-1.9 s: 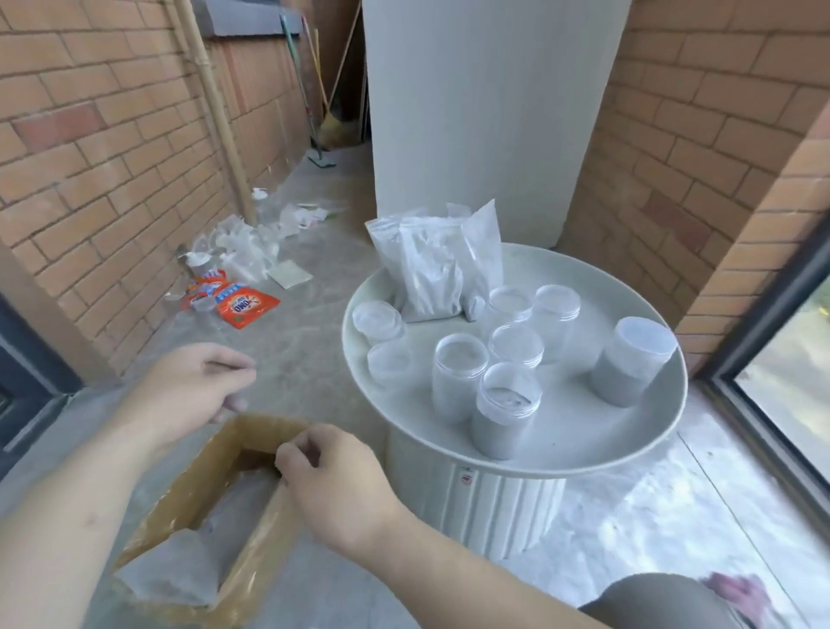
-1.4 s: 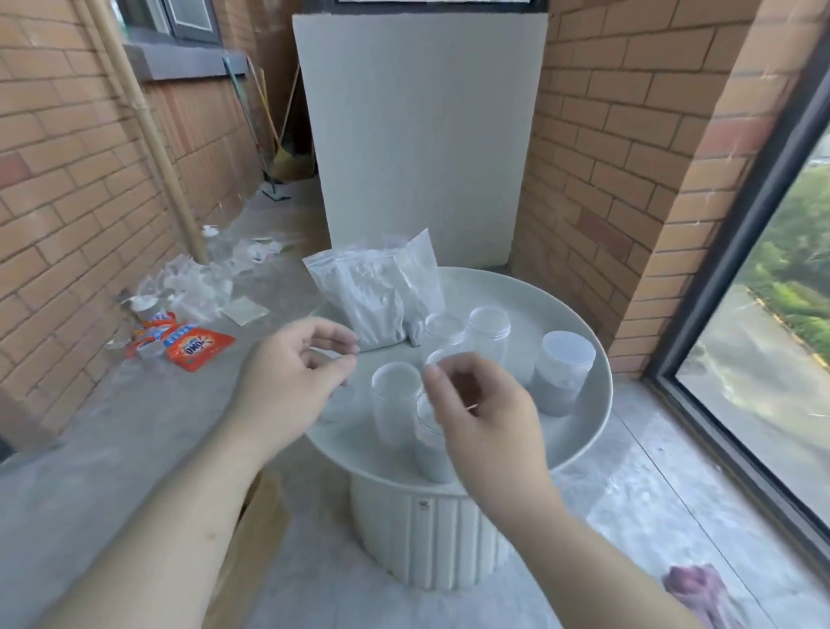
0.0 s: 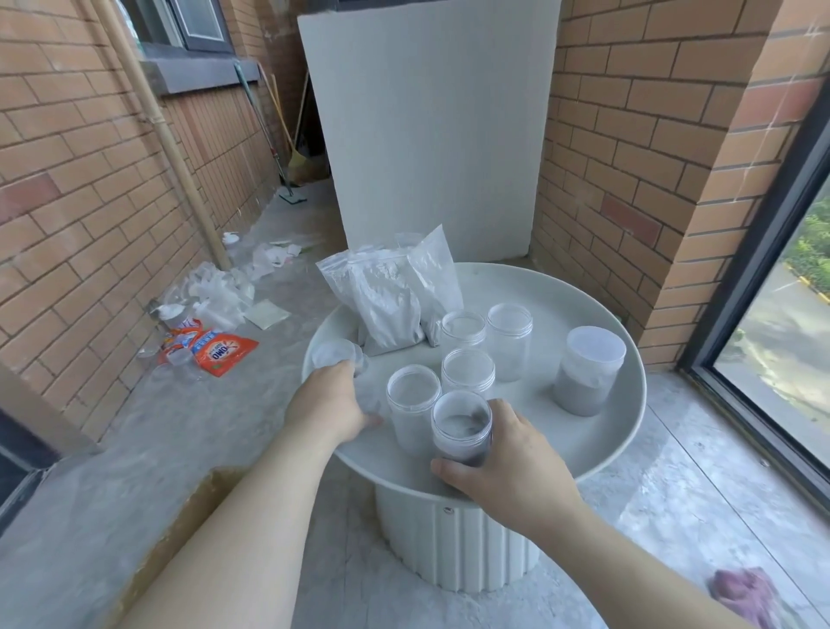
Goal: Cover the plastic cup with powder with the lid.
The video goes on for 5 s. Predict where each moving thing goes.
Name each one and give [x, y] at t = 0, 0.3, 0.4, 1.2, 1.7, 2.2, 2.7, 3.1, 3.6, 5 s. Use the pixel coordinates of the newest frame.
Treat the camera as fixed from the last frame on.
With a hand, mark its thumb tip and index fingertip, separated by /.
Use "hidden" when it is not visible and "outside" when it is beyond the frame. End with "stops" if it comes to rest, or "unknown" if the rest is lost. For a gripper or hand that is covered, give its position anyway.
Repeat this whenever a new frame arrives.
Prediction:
clear plastic jar with powder: [462, 429] [473, 419] [482, 405] [510, 417] [508, 404] [518, 408] [559, 402] [567, 379] hidden [605, 341]
translucent round screw lid: [336, 357] [359, 337] [389, 329] [444, 349] [489, 365] [504, 377] [559, 383] [573, 350] hidden [604, 323]
powder jar with white lid: [587, 370] [587, 370] [587, 370] [587, 370] [587, 370] [587, 370] [587, 370] [595, 327] hidden [590, 302]
clear open plastic jar: [414, 409] [414, 409] [414, 409] [414, 409] [414, 409] [414, 409] [414, 409] [414, 409] [417, 408] [476, 434]
clear open plastic jar: [468, 372] [468, 372] [468, 372] [468, 372] [468, 372] [468, 372] [468, 372] [468, 372] [468, 372] [530, 409]
left hand: [387, 416]/[359, 365] [392, 359]/[355, 293] [396, 368]/[387, 288] [524, 351]/[455, 360] [530, 376]/[524, 340] [517, 403]/[529, 338] [403, 301]/[409, 316] [399, 311]/[411, 345] [414, 315]/[452, 360] [450, 332]/[462, 399]
right hand: [434, 460]/[476, 432] [447, 444]/[484, 420] [453, 435]/[489, 410] [471, 441]/[495, 411] [473, 427]/[502, 401] [479, 437]/[498, 397] [564, 436]/[569, 366] [574, 387]/[588, 318] [562, 348]/[554, 288] [578, 322]/[549, 369]

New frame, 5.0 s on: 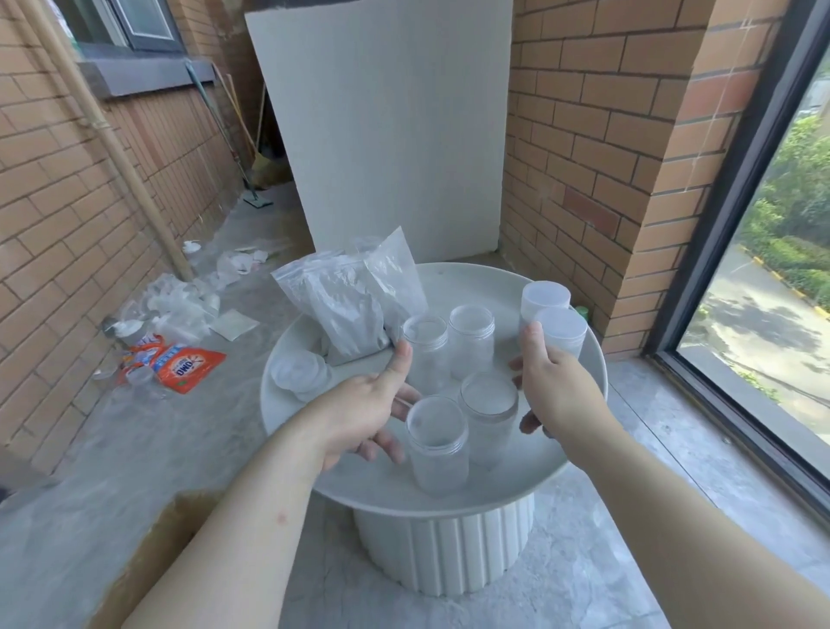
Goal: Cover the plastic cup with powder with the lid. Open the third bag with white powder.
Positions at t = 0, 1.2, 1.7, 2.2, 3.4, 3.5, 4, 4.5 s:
clear open plastic jar: [438, 444] [457, 447] stops
clear open plastic jar: [489, 415] [446, 384] stops
translucent bag of white powder: [396, 280] [398, 279] [402, 242] [552, 277] [525, 395] [522, 397] [513, 397] [512, 396]
left hand: [405, 340]/[423, 407] [371, 238]/[358, 261] [379, 197]/[383, 222] [498, 189]/[505, 208] [498, 317]/[485, 334] [498, 319]/[485, 335] [498, 332]/[490, 341] [497, 331]/[495, 343]
right hand: [535, 322]/[510, 371] [522, 300]/[486, 329] [537, 275]/[505, 292] [605, 229]/[729, 147] [502, 327]/[511, 351] [499, 332]/[501, 350] [485, 353]/[488, 359] [482, 349]/[488, 363]

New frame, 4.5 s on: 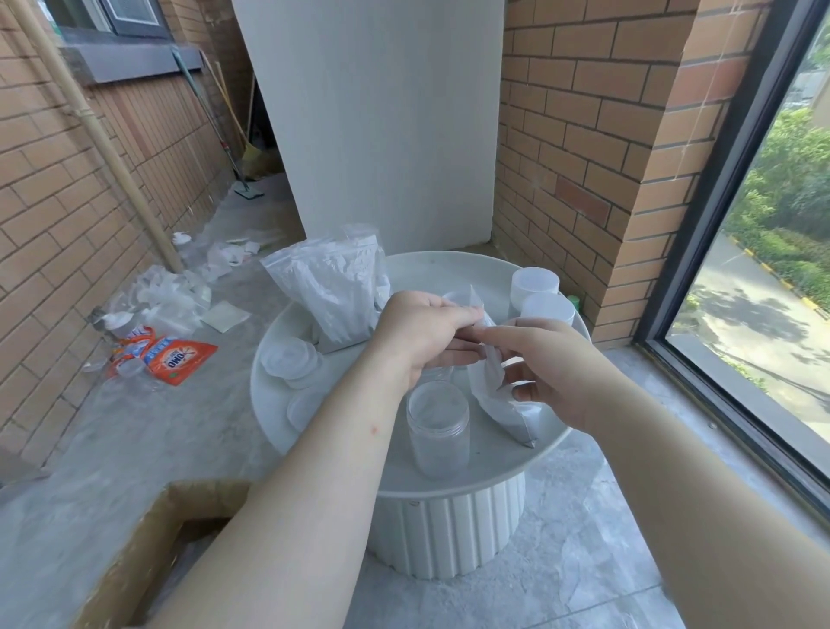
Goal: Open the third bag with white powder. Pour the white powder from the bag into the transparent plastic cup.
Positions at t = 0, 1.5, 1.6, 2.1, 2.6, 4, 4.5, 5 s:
translucent bag of white powder: [498, 377] [497, 378] [497, 375] [506, 367] [539, 306] [538, 282] [527, 315] [495, 344]
left hand: [484, 315]/[482, 327] [477, 311]/[480, 320] [474, 310]/[479, 319] [454, 306]/[450, 310] [515, 229]/[516, 232] [434, 281]/[471, 347] [572, 412]/[572, 376] [566, 407]/[566, 370]
right hand: [470, 332]/[476, 347] [507, 330]/[519, 356] [515, 327]/[520, 351] [568, 300]/[586, 326] [609, 308]/[578, 347] [664, 257]/[607, 303] [652, 248]/[583, 294] [608, 267]/[586, 318]

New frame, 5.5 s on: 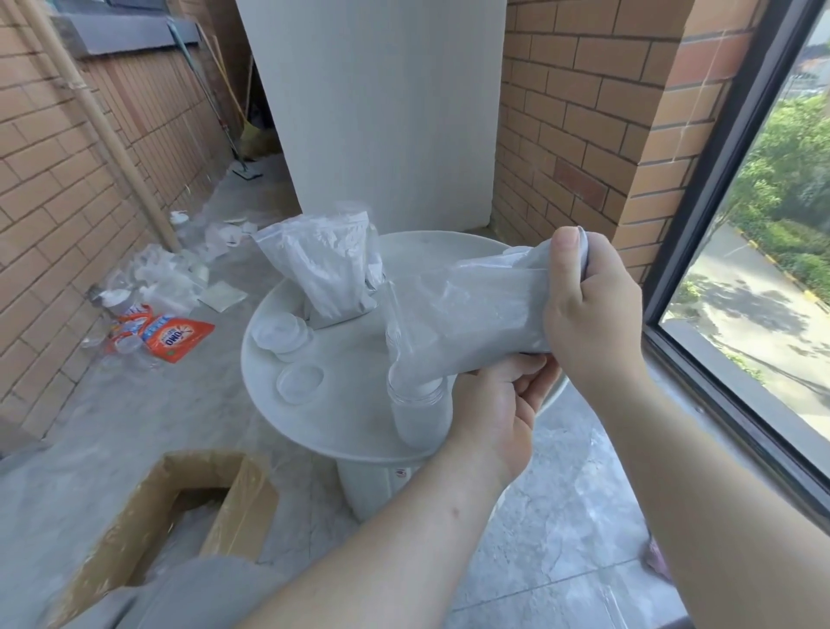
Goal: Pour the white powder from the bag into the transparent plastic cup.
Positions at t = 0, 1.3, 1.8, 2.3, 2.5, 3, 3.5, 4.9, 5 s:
translucent bag of white powder: [469, 315] [468, 315] [470, 315] [474, 314] [470, 314] [462, 308] [465, 308] [457, 297] [457, 297]
right hand: [570, 230]/[557, 270] [579, 230]/[551, 282] [587, 231]/[561, 283] [594, 239]/[550, 234] [571, 237]/[551, 243] [556, 222]/[545, 233] [559, 249]/[544, 266] [546, 218]/[547, 261] [543, 220]/[541, 261]

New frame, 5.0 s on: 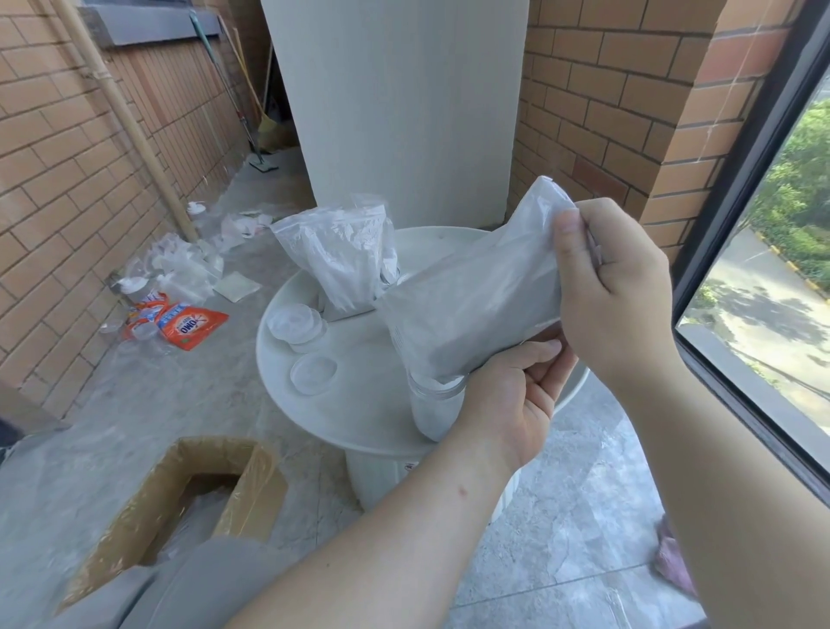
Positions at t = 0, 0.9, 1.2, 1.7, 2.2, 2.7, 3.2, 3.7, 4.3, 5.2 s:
right hand: [567, 215]/[564, 257] [569, 212]/[573, 255] [566, 217]/[563, 258] [570, 215]/[562, 255] [559, 221]/[555, 256] [562, 220]/[556, 255] [566, 220]/[555, 254] [557, 225]/[556, 260] [576, 240]/[568, 262] [564, 225]/[557, 244]

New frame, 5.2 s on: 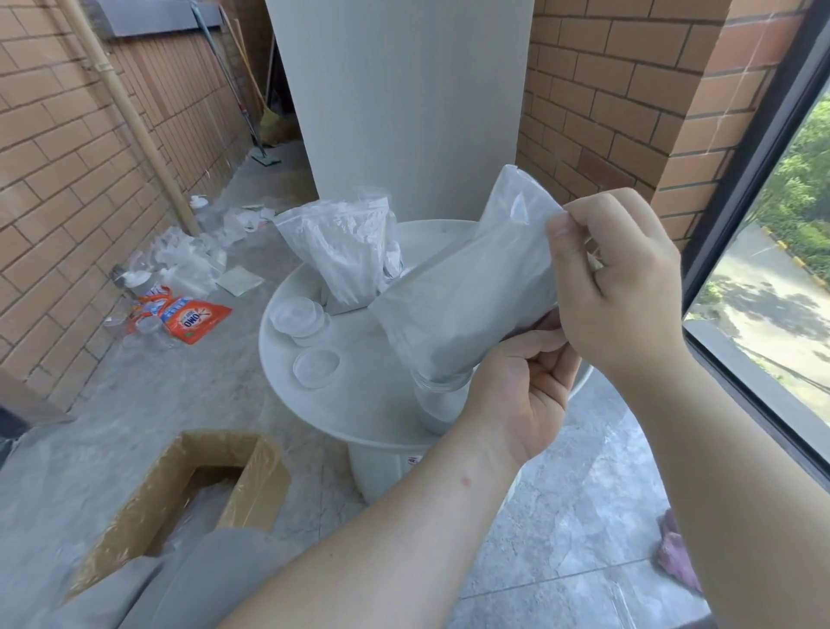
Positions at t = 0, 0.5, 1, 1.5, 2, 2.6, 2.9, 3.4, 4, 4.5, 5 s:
right hand: [572, 215]/[564, 236] [569, 218]/[561, 236] [568, 217]/[560, 237] [563, 219]/[556, 239] [559, 217]/[555, 238] [559, 215]/[554, 235] [560, 214]/[555, 234] [552, 219]/[549, 241] [573, 236]/[564, 252] [564, 222]/[556, 239] [565, 220]/[555, 236]

